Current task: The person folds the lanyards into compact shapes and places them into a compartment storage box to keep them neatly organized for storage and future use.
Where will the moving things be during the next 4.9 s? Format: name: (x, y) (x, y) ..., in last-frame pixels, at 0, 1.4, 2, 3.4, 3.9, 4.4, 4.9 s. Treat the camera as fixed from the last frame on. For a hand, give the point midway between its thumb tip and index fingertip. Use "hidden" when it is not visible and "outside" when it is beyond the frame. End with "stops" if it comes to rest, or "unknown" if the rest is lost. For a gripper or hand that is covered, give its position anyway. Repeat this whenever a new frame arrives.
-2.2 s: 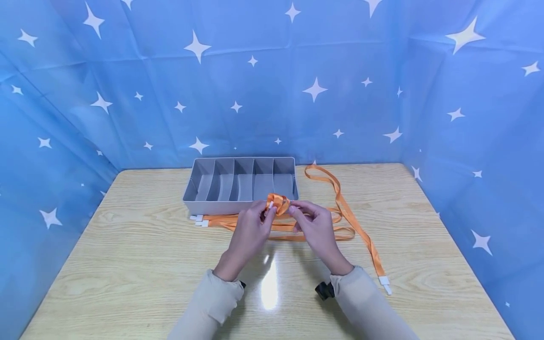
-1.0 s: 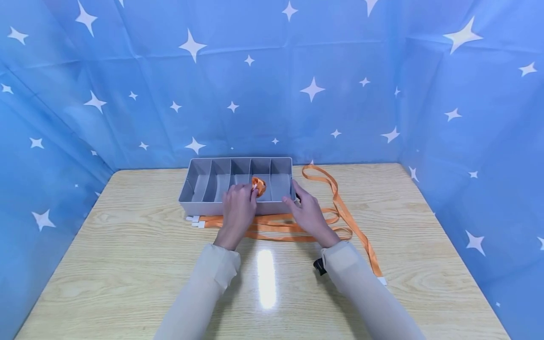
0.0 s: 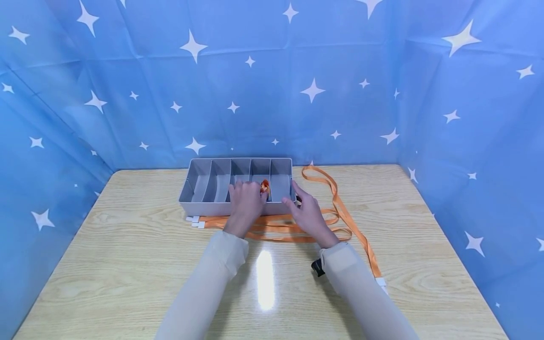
left hand: (270, 195) (271, 191) (269, 197) (269, 221) (270, 224) (277, 225) (285, 220)
right hand: (295, 189) (302, 194) (305, 211) (304, 221) (305, 224) (300, 226) (298, 221)

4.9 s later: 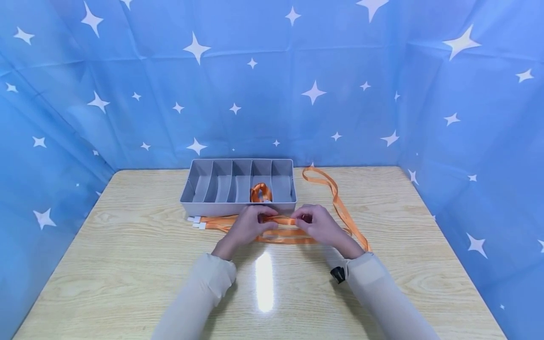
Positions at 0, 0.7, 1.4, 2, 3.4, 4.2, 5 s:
orange lanyard with white clip: (281, 220) (281, 215) (273, 206) (272, 201) (282, 202) (285, 212) (288, 214)
left hand: (286, 221) (282, 215) (275, 202) (274, 191) (286, 184) (294, 189) (299, 193)
right hand: (299, 221) (298, 216) (296, 226) (290, 232) (289, 224) (290, 213) (287, 228)

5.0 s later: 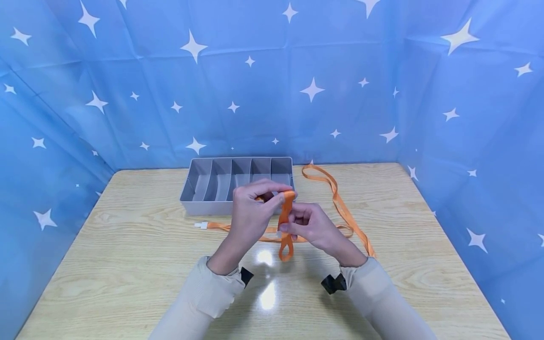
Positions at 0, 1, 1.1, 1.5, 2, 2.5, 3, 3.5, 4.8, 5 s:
orange lanyard with white clip: (286, 212) (277, 212) (277, 212) (276, 217) (284, 221) (294, 221) (298, 221) (301, 219) stops
left hand: (297, 191) (280, 178) (279, 177) (277, 182) (280, 189) (289, 199) (296, 206) (298, 208) (302, 226) (302, 229)
right hand: (287, 225) (280, 237) (280, 238) (281, 244) (288, 235) (299, 225) (306, 216) (312, 206) (311, 201) (310, 201)

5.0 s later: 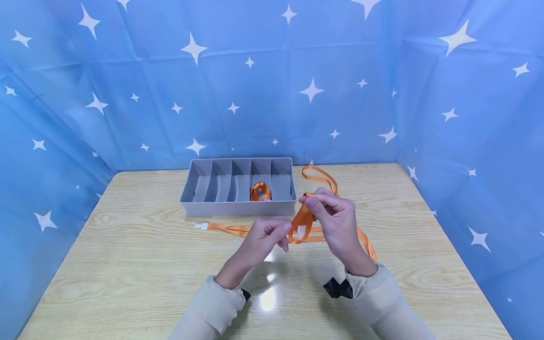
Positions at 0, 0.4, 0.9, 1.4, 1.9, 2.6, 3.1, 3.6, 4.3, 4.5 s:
orange lanyard with white clip: (302, 218) (301, 217) (302, 215) (299, 208) (297, 204) (295, 202) (291, 203) stops
left hand: (302, 229) (312, 238) (308, 231) (302, 229) (297, 226) (296, 220) (293, 217) (291, 211) (289, 204) (287, 205)
right hand: (310, 200) (308, 200) (311, 199) (319, 199) (319, 196) (312, 198) (304, 207) (296, 214) (287, 222) (287, 224)

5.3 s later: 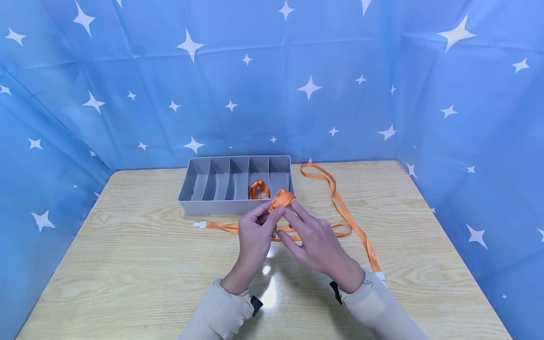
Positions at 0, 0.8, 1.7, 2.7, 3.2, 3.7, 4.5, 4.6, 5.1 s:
right hand: (284, 221) (287, 222) (305, 203) (304, 204) (300, 205) (303, 204) stops

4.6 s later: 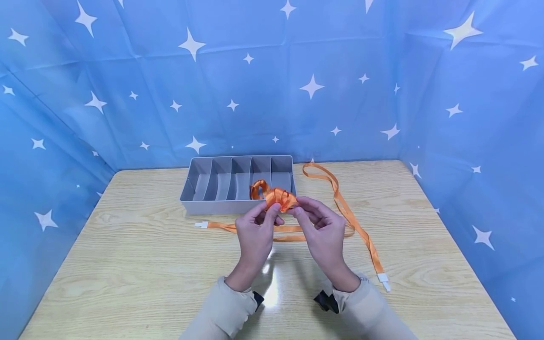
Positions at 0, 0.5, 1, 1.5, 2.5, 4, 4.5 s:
orange lanyard with white clip: (280, 199) (277, 194) (274, 185) (274, 181) (282, 184) (282, 192) (282, 192)
left hand: (289, 206) (283, 200) (279, 187) (279, 182) (289, 185) (288, 202) (283, 215)
right hand: (303, 204) (304, 201) (304, 189) (300, 187) (299, 190) (306, 199) (310, 213)

